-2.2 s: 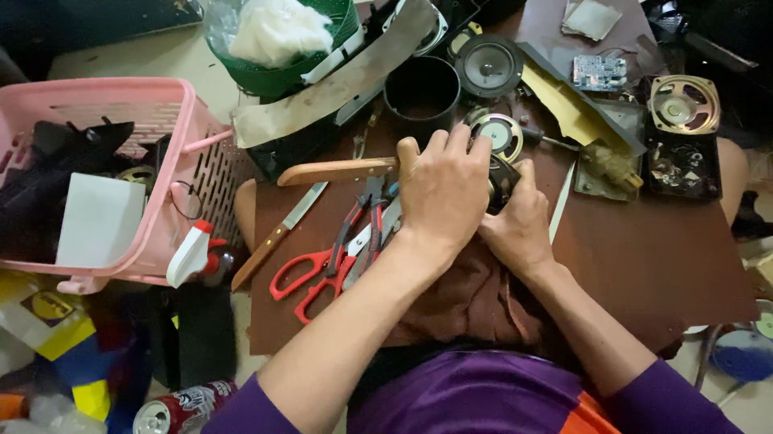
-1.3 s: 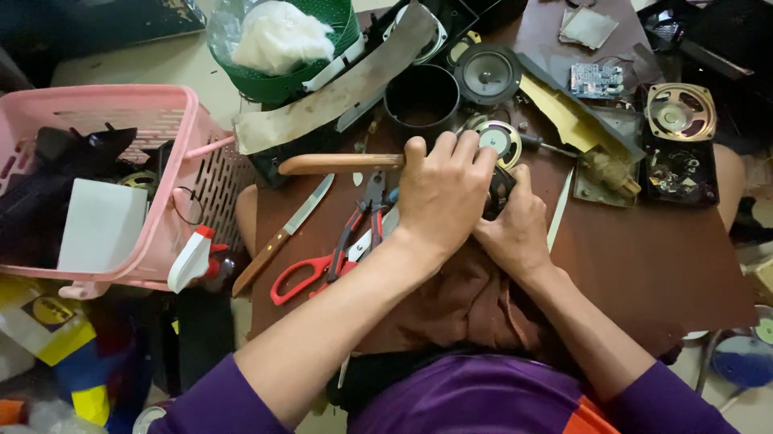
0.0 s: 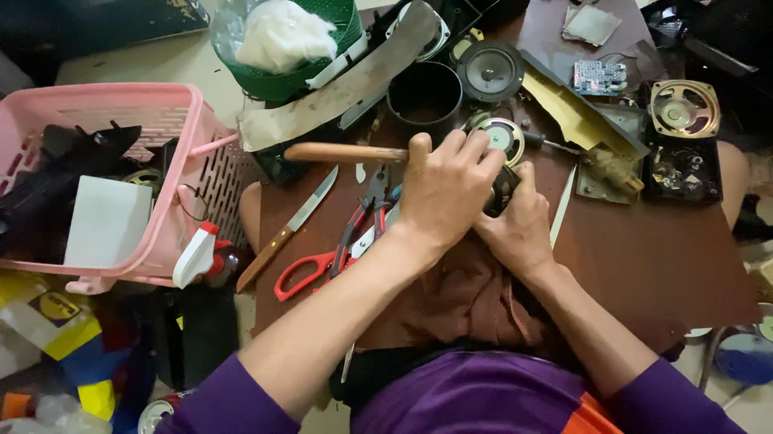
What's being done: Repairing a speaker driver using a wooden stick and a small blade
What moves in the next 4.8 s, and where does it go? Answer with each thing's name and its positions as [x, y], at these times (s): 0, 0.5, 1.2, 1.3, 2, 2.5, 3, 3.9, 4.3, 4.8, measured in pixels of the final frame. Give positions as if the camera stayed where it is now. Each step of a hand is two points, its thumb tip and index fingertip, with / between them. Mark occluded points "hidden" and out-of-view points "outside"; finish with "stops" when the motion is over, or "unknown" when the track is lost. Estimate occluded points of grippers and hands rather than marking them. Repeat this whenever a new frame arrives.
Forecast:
wooden-handled knife: [386, 154] [370, 179] [391, 151] [391, 159] [386, 164] [392, 159] [362, 230] [442, 293] [499, 287] [527, 272]
small black speaker driver with silver magnet: [499, 189] [492, 188] [500, 190] [501, 190] [502, 190] [505, 186] [482, 194] [492, 207] [503, 204] [502, 202]
left hand: [481, 154]/[487, 156] [465, 163]/[468, 159] [500, 176]/[497, 166] [490, 169]/[496, 165] [482, 161]/[490, 161] [487, 169]/[499, 162] [432, 212]/[442, 201] [436, 233]/[455, 210] [465, 251]/[464, 207] [477, 244]/[468, 223]
right hand: [465, 204]/[504, 182] [458, 203]/[501, 179] [468, 203]/[505, 185] [471, 200]/[505, 184] [476, 199]/[503, 183] [475, 203]/[505, 176] [484, 184]/[493, 159] [497, 190]/[493, 198] [497, 161]/[510, 175] [486, 220]/[510, 181]

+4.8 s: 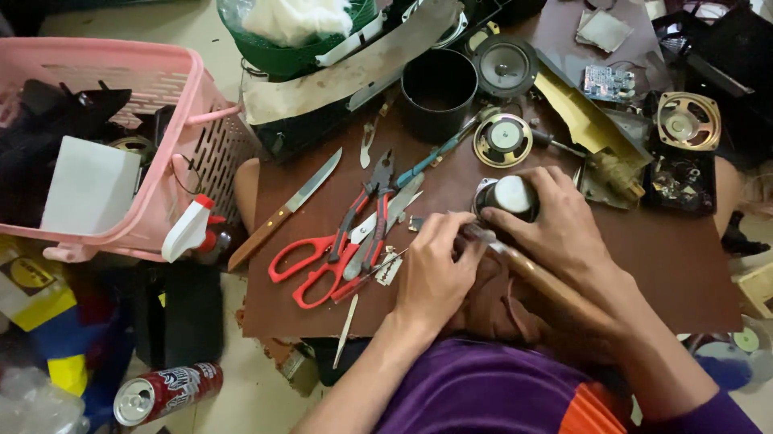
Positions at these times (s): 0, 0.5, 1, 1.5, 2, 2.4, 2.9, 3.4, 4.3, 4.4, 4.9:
wooden-handled knife: [531, 270] [417, 243] [425, 230] [470, 260] [431, 228] [432, 236] [435, 247] [481, 270] [428, 220] [434, 216] [434, 207]
left hand: [483, 240]/[475, 218] [459, 219]/[465, 207] [464, 213]/[469, 205] [470, 212]/[479, 206] [464, 212]/[470, 208] [464, 213]/[471, 210] [464, 218]/[474, 215] [478, 219]/[484, 215] [465, 210]/[469, 206] [465, 206]/[470, 202] [464, 205]/[467, 200]
right hand: [491, 217]/[516, 179] [490, 215]/[515, 164] [486, 209]/[516, 162] [487, 205]/[520, 165] [487, 208]/[518, 168] [487, 207]/[520, 167] [487, 208]/[520, 170] [487, 209]/[524, 169] [488, 204]/[526, 177] stops

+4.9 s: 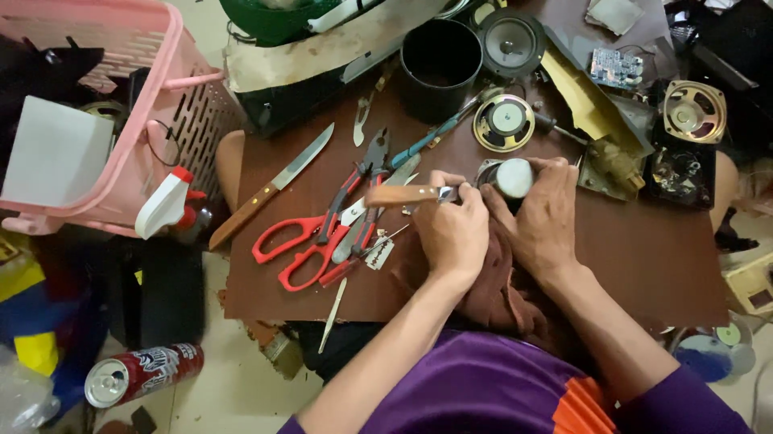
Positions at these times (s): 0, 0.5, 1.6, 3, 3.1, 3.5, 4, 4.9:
wooden-handled knife: [428, 193] [428, 208] [414, 213] [451, 206] [450, 210] [444, 221] [440, 214] [414, 168]

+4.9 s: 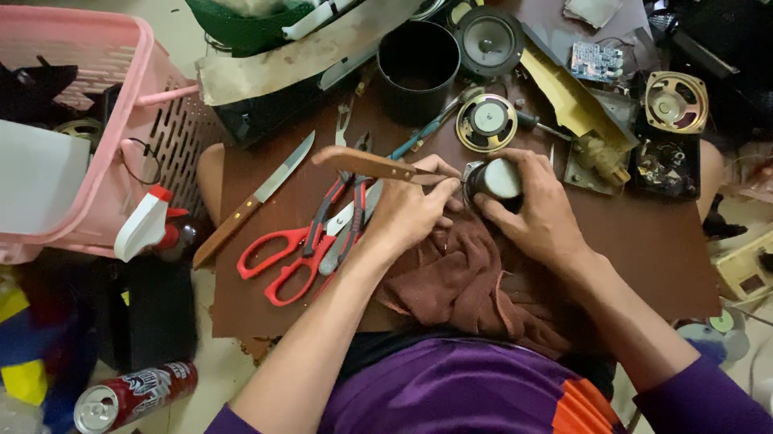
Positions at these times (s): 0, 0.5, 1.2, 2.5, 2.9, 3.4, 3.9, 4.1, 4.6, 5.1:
wooden-handled knife: [401, 172] [404, 188] [409, 191] [408, 196] [407, 193] [429, 242] [402, 186] [400, 182] stops
left hand: [452, 184]/[459, 178] [456, 190]/[461, 187] [457, 189]/[460, 187] [457, 197]/[461, 196] [458, 191]/[463, 191] [469, 209]/[481, 198] [450, 185]/[455, 174] [451, 186]/[455, 178] [451, 188]/[455, 184] [450, 193]/[455, 190]
right hand: [482, 201]/[497, 158] [482, 201]/[496, 156] [482, 200]/[496, 157] [481, 201]/[495, 157] [480, 201]/[496, 157] [490, 205]/[490, 154] [472, 203]/[496, 140] stops

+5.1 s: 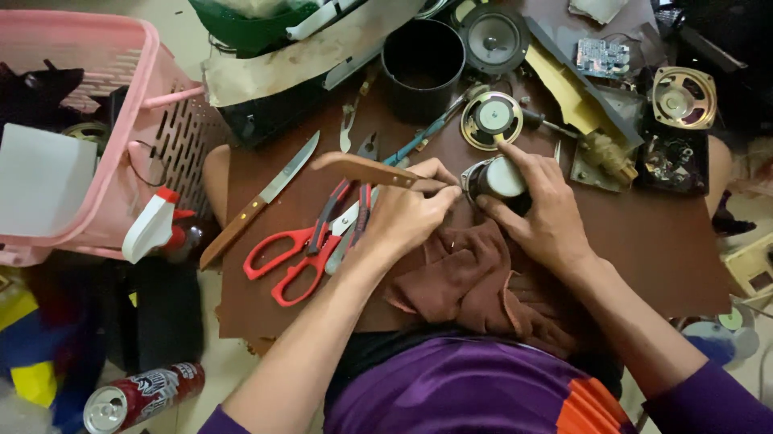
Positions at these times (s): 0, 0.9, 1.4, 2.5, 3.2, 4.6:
wooden-handled knife: [401, 178] [424, 251] [372, 154] [376, 180] [376, 194] [378, 198]
left hand: [455, 194]/[459, 191] [433, 187]/[457, 180] [446, 171]/[450, 171] [452, 190]/[457, 192] stops
right hand: [477, 205]/[500, 142] [477, 206]/[498, 143] [479, 203]/[507, 146] [480, 202]/[506, 150] [476, 200]/[506, 152] [473, 199]/[513, 153]

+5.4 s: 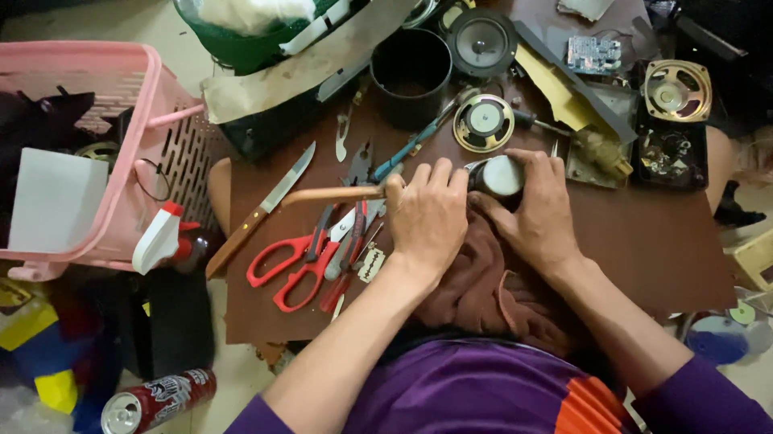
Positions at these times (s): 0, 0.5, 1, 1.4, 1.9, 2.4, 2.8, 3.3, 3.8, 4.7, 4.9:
wooden-handled knife: [377, 192] [378, 189] [374, 185] [370, 194] [372, 190] [377, 184] [378, 185] [376, 176] [375, 178] [375, 189] [376, 183]

